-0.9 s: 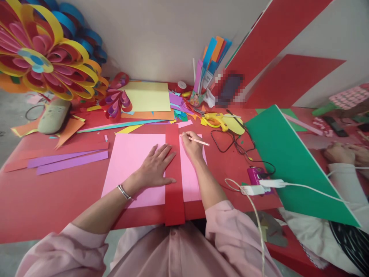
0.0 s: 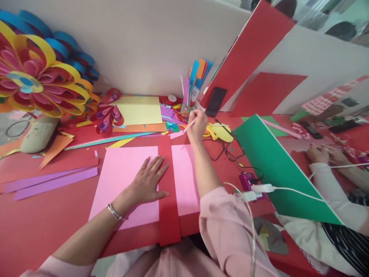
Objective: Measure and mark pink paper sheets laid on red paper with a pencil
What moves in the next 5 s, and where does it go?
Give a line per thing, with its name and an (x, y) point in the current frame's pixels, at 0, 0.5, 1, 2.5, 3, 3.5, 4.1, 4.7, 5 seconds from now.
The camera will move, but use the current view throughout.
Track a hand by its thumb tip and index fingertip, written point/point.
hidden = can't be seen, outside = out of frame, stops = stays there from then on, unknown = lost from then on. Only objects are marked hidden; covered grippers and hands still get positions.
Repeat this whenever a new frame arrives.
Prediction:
pink pencil: (191, 124) (205, 106) (195, 152) (190, 156) (199, 201) (208, 244) (197, 208) (187, 151) (185, 152)
right hand: (190, 114)/(189, 114) (206, 104)/(209, 102) (186, 141)/(180, 140) (177, 149)/(177, 155) (181, 189)/(182, 195) (186, 222)/(185, 228) (180, 195)/(180, 199) (175, 142)/(174, 145) (177, 142)/(174, 144)

